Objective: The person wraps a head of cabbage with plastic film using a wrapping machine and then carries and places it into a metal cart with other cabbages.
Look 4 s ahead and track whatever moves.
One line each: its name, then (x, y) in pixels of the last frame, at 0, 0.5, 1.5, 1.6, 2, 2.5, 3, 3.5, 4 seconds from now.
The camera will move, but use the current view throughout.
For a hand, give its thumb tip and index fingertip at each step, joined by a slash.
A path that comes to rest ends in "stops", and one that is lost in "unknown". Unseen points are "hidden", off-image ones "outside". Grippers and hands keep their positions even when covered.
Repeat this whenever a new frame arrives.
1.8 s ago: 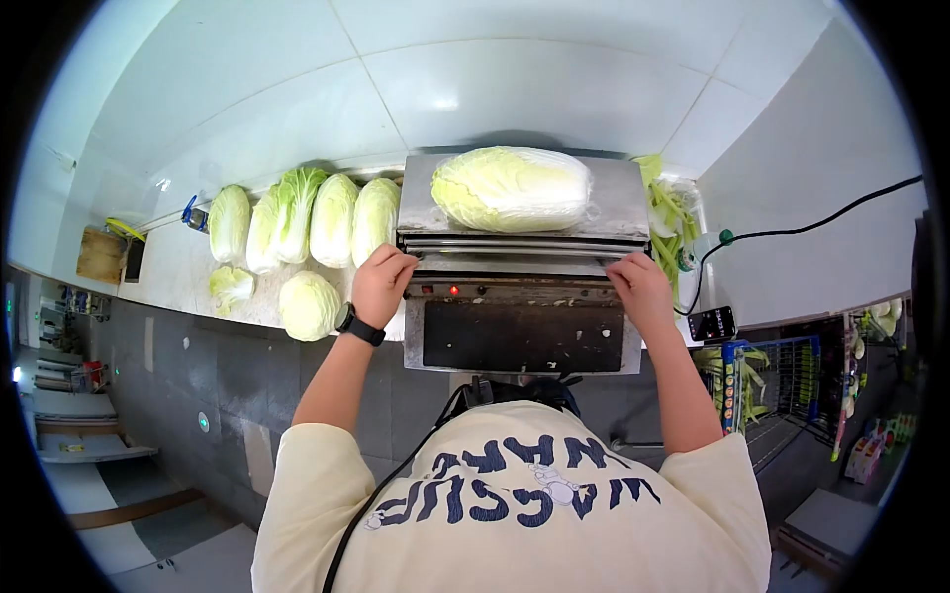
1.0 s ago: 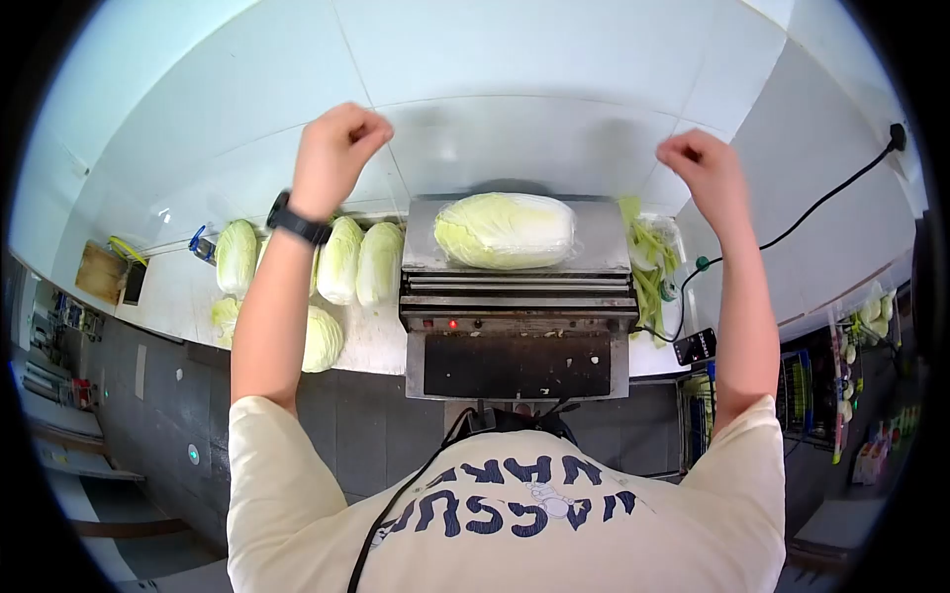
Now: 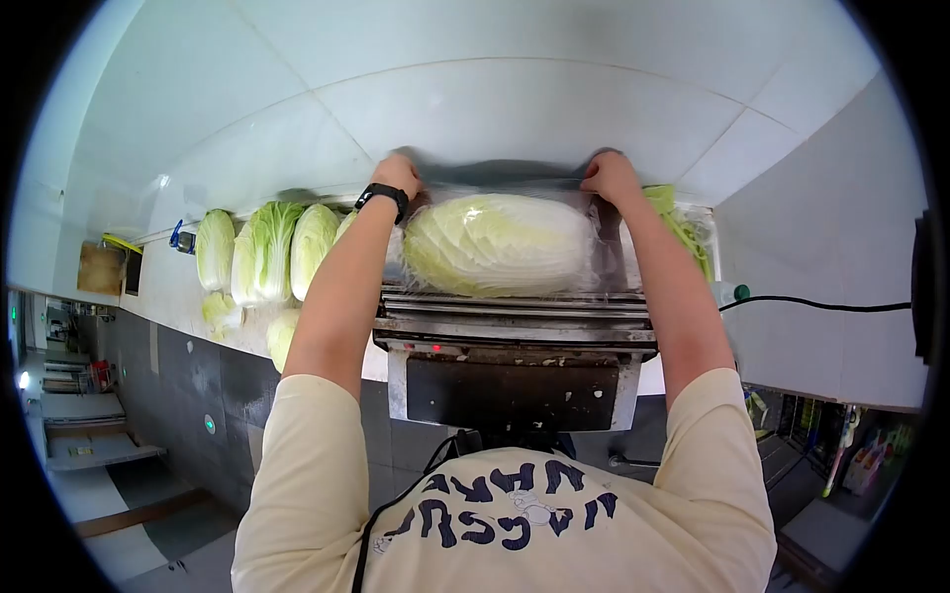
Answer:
large napa cabbage: (499, 245) (499, 245) (493, 250) (491, 251) (492, 247) (498, 252) (494, 249) (487, 339) (492, 388)
clear plastic film: (502, 230) (495, 236) (494, 248) (491, 251) (492, 248) (498, 252) (494, 249) (488, 341) (495, 391)
left hand: (419, 183)/(412, 181) (377, 171)/(380, 166) (428, 213)/(427, 237) (391, 200)/(390, 208) (408, 224)/(426, 222) (404, 210)/(426, 205) (450, 288)/(415, 223) (434, 381)/(407, 306) (440, 435)/(407, 352)
right hand: (584, 189)/(591, 178) (605, 186)/(612, 178) (571, 211)/(578, 209) (584, 209)/(594, 193) (560, 225)/(563, 204) (576, 207)/(579, 187) (541, 297)/(578, 209) (533, 394)/(577, 302) (530, 441)/(578, 361)

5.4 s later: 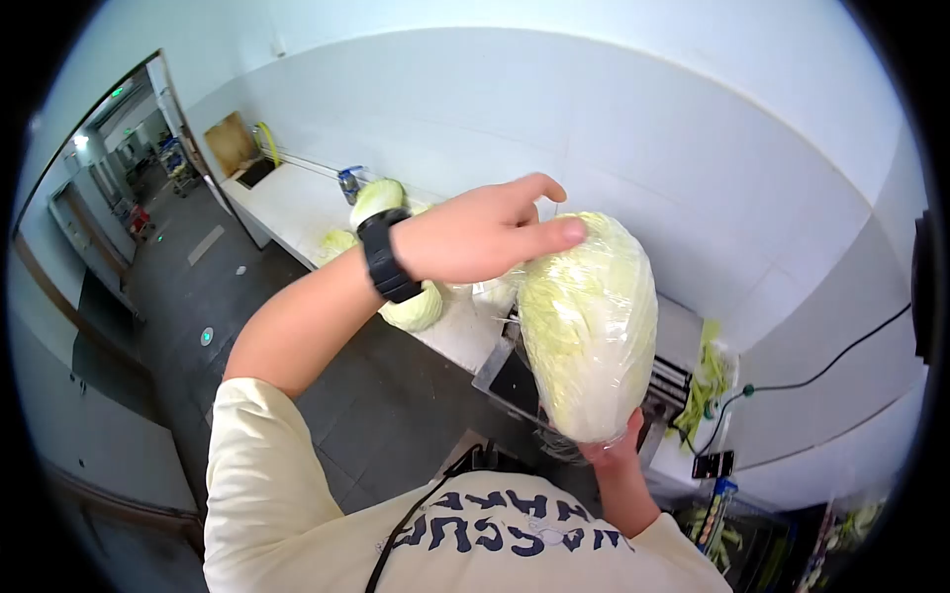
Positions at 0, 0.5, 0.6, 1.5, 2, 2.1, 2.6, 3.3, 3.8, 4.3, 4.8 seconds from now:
large napa cabbage: (588, 326) (596, 360) (594, 364) (561, 386) (542, 399) (543, 397) (556, 389) (601, 384) (616, 391) (590, 385) (601, 374)
clear plastic film: (588, 326) (626, 370) (625, 377) (585, 490) (558, 426) (560, 426) (569, 412) (607, 407) (626, 414) (601, 409) (601, 375)
left hand: (579, 235)/(556, 217) (621, 347)/(602, 351) (604, 366)/(586, 373) (539, 460)/(522, 411) (548, 460)/(510, 455) (560, 447)/(528, 448) (547, 402)/(517, 408) (511, 371)/(508, 370) (649, 369)/(623, 373) (595, 329)/(569, 336) (606, 344)/(581, 265)
right hand: (637, 405)/(595, 370) (660, 432)/(597, 386) (659, 438)/(600, 391) unknown

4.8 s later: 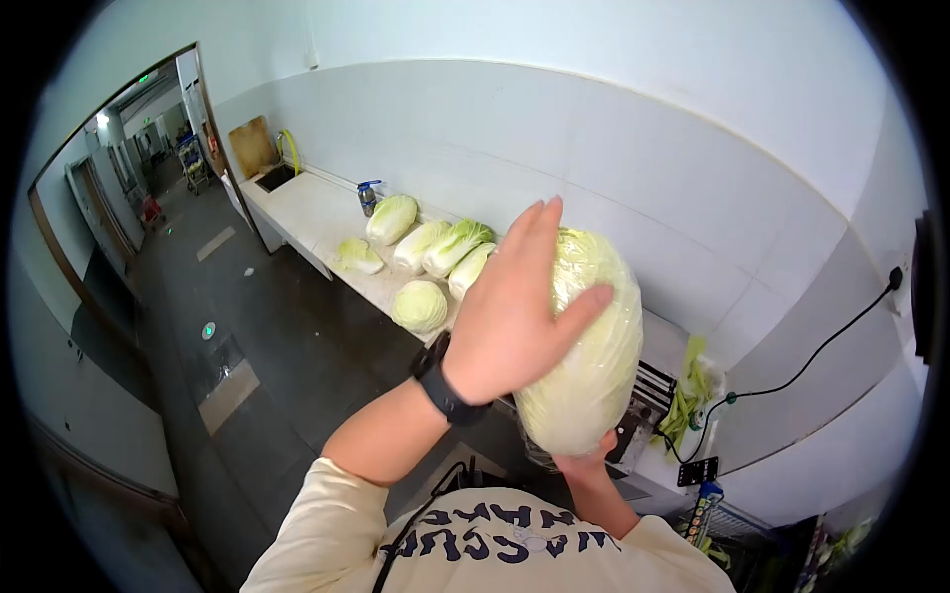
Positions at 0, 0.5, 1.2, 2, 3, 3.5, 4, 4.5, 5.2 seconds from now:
large napa cabbage: (585, 344) (553, 354) (561, 319) (599, 389) (583, 351) (575, 353) (585, 350) (603, 350) (568, 369)
clear plastic film: (585, 344) (553, 354) (561, 319) (599, 389) (581, 361) (575, 362) (585, 350) (603, 350) (568, 369)
left hand: (574, 258)/(559, 216) (570, 254)/(582, 232) (525, 322)/(487, 239) (547, 353)/(562, 320) (529, 406)/(541, 401) (515, 379)/(534, 352) (541, 466)/(578, 453) (536, 435)/(549, 373) (468, 320)/(469, 316)
right hand: (610, 428)/(577, 371) (598, 443)/(578, 375) (619, 415)/(572, 377) (636, 413)/(591, 374) (643, 365)/(601, 327) (636, 357)/(590, 325) (647, 370)/(602, 337) (649, 373)/(608, 329) (585, 365)/(529, 337)

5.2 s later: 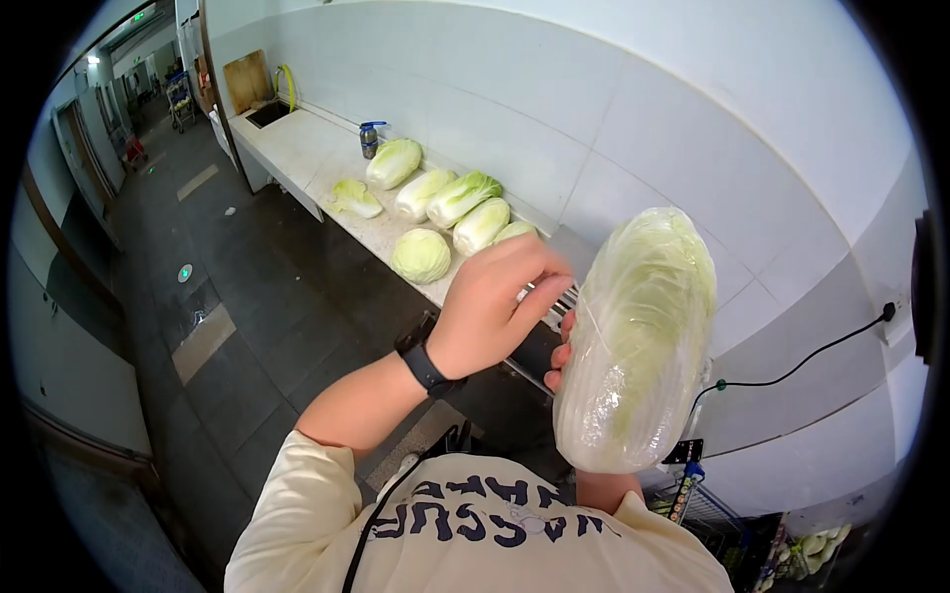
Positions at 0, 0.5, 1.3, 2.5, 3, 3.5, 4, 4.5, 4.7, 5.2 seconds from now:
large napa cabbage: (635, 341) (597, 345) (553, 327) (550, 317) outside outside hidden hidden hidden hidden
clear plastic film: (635, 341) (592, 345) (553, 327) (550, 317) outside outside hidden hidden hidden hidden
left hand: (556, 281)/(558, 277) (559, 274)/(561, 266) (560, 351)/(606, 305) (533, 278)/(590, 286) outside outside unknown
right hand: (654, 339)/(597, 304) (613, 341)/(555, 307) (574, 320)/(524, 289) (583, 362)/(579, 312) outside unknown

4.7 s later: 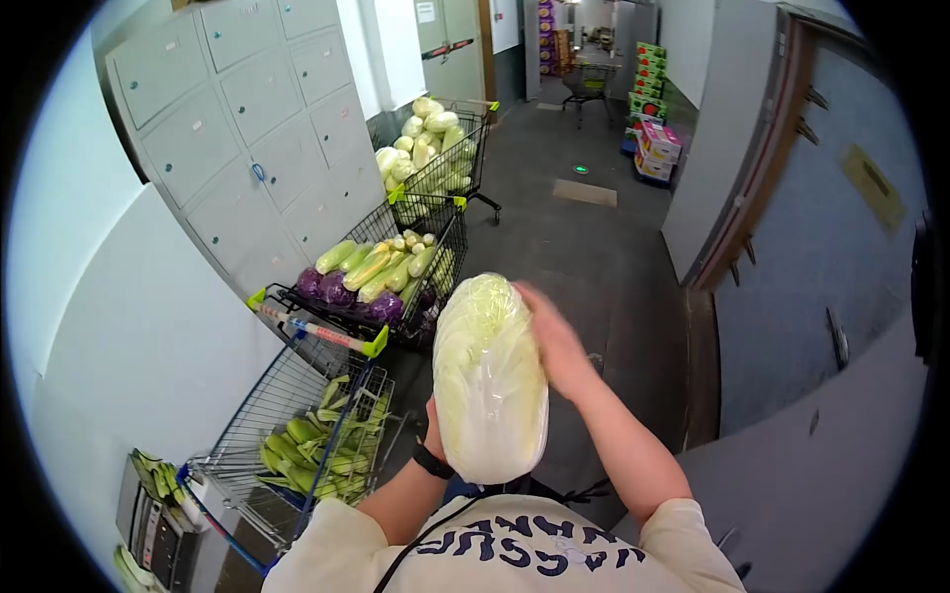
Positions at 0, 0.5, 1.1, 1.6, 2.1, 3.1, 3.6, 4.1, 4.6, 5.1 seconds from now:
large napa cabbage: (490, 378) (514, 186) (495, 121) (457, 99) (417, 110) (419, 123) (397, 145) stops
clear plastic film: (490, 378) (514, 186) (495, 121) (457, 99) (417, 110) (419, 123) (397, 145) stops
left hand: (437, 379)/(481, 362) (491, 178)/(503, 180) (483, 110)/(487, 119) (448, 95)/(447, 104) (427, 150)/(409, 150) (418, 155)/(420, 163) (407, 135)/(396, 146) (409, 139)/(396, 149) (409, 140)/(392, 146) (402, 129)/(391, 123)
right hand: (531, 314)/(519, 281) (546, 180)/(522, 189) (511, 107)/(505, 116) (471, 89)/(463, 103) (428, 95)/(422, 107) (427, 108)/(424, 118) (408, 133)/(405, 136) (408, 133)/(407, 137) (408, 137)/(407, 138) (429, 124)/(425, 121)

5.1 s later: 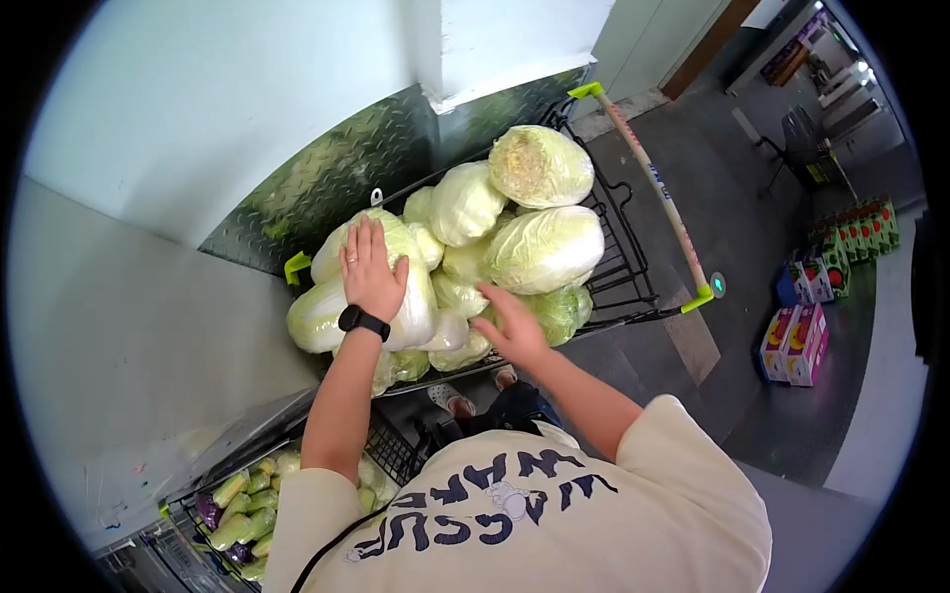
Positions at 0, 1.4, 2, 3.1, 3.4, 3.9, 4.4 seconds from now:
green wrapped cabbage: (546, 314) (525, 320) (545, 312) (506, 322) (512, 327) (517, 323) (526, 318)
left hand: (401, 260)/(375, 223) (447, 480)/(432, 465) (552, 338)/(528, 297) (512, 340)/(473, 314) (500, 338)/(473, 319) (497, 324)/(472, 315) (507, 328)/(471, 311)
right hand: (477, 323)/(482, 284) (515, 340)/(564, 308) (578, 325)/(574, 292) (537, 344)/(514, 303) (549, 341)/(531, 298) (555, 339)/(540, 298) (550, 327)/(552, 285)

